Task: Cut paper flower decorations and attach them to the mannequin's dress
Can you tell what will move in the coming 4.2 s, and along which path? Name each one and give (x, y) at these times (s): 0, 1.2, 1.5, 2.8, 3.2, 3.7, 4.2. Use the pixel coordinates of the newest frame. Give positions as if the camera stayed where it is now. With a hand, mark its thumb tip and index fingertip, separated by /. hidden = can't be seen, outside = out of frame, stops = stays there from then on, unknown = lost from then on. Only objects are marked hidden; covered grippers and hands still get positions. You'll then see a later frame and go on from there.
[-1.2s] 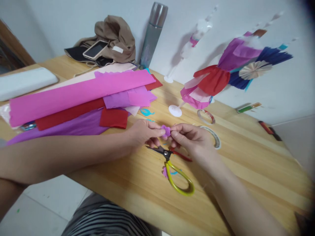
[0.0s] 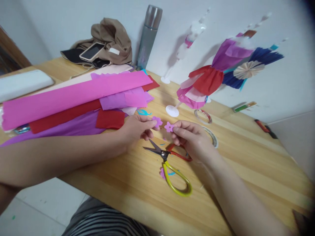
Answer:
purple paper flower: (157, 123) (163, 136) (165, 135) (164, 136) stops
left hand: (156, 123)/(159, 127) (163, 135)/(162, 142) (162, 129)/(162, 138) (164, 131)/(163, 138) (162, 132)/(160, 140) (161, 133)/(161, 140) (167, 133)/(163, 141)
right hand: (168, 128)/(172, 133) (161, 134)/(166, 139) (164, 133)/(169, 137) (163, 134)/(167, 137) (165, 135)/(166, 138) (164, 135)/(166, 139) (162, 136)/(166, 139)

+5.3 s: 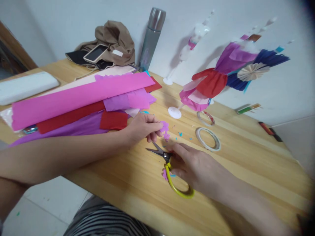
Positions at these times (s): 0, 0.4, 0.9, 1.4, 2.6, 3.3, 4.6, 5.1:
scissors with yellow and red handles: (167, 158) (172, 158) (214, 136) (193, 146) hidden (190, 159) stops
purple paper flower: (164, 127) (165, 127) (169, 133) (172, 149) (173, 142) (175, 142) (176, 144) (177, 145)
left hand: (162, 126)/(161, 132) (163, 125)/(161, 132) (167, 132)/(164, 138) (170, 149)/(166, 154) (174, 144)/(164, 149) (175, 144)/(164, 150) (176, 147)/(173, 155) (177, 147)/(172, 155)
right hand: (175, 168)/(162, 149) (181, 163)/(171, 153) (195, 143)/(196, 133) (168, 152)/(179, 140) unknown

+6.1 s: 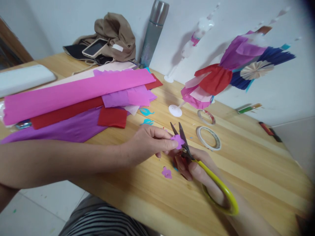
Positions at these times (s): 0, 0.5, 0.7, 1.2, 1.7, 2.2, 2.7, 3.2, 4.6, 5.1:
scissors with yellow and red handles: (188, 155) (189, 156) (190, 157) (192, 158) (195, 158) (198, 159) (198, 158) (198, 158) (206, 140) (209, 137)
purple paper flower: (178, 142) (177, 141) (175, 142) (174, 143) (175, 142) (175, 140) (173, 137) (173, 137) (178, 146) (181, 142)
left hand: (179, 145)/(176, 153) (177, 145)/(166, 151) (177, 145)/(166, 150) (175, 146)/(165, 150) (174, 147)/(166, 151) (177, 144)/(168, 147) (173, 137)/(168, 142) (174, 136)/(169, 142) (173, 135)/(167, 144) unknown
right hand: (187, 162)/(174, 162) (188, 162)/(173, 161) (191, 165)/(173, 163) (192, 165)/(177, 167) (191, 164)/(180, 167) (194, 166)/(183, 167) (194, 164)/(184, 168) (190, 164)/(189, 172) (180, 146)/(186, 136) (186, 142)/(190, 134)

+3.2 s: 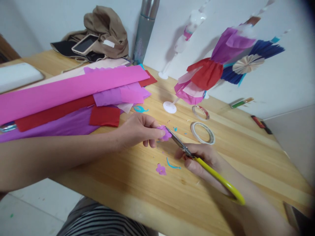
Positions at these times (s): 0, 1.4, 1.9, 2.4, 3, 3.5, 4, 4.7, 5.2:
scissors with yellow and red handles: (190, 154) (196, 136) (200, 132) (199, 133) (201, 133) (199, 133) (200, 134) (197, 137) (198, 138)
purple paper flower: (165, 134) (169, 143) (173, 138) (173, 136) (176, 134) (174, 136) (173, 136) (169, 140) (168, 140)
purple paper flower: hidden (164, 135) hidden hidden (149, 134) (149, 134) hidden hidden hidden
right hand: (181, 160)/(181, 168) (171, 143)/(178, 132) (177, 139)/(182, 130) (176, 136)/(182, 129) (179, 136)/(185, 129) (177, 138)/(182, 130) (177, 138)/(181, 129) (170, 142)/(178, 133) (172, 143)/(180, 133)

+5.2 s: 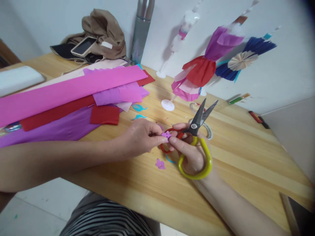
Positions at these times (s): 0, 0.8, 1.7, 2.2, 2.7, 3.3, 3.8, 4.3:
scissors with yellow and red handles: (193, 131) (192, 133) (194, 132) (191, 132) (194, 131) (185, 135) (177, 145) hidden
left hand: (165, 138)/(162, 148) (164, 144)/(161, 149) (167, 143)/(163, 150) (163, 144)/(158, 150) (164, 146)/(169, 148) (166, 135)/(164, 141) (170, 134)/(164, 141) (167, 132)/(161, 140)
right hand: (169, 137)/(176, 128) (166, 139)/(174, 130) (169, 136)/(177, 128) (167, 139)/(172, 130) (170, 135)/(176, 128) (179, 140)/(169, 136) (176, 152)/(160, 149) unknown

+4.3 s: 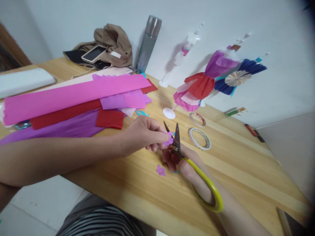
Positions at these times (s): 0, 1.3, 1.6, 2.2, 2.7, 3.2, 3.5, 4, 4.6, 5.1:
left hand: (171, 139)/(165, 146) (168, 143)/(163, 148) (167, 143)/(163, 147) (167, 144)/(163, 149) (167, 143)/(163, 149) (170, 132)/(165, 145) (174, 141)/(162, 147) (168, 139)/(158, 144) (166, 136)/(159, 140) (166, 135)/(159, 139)

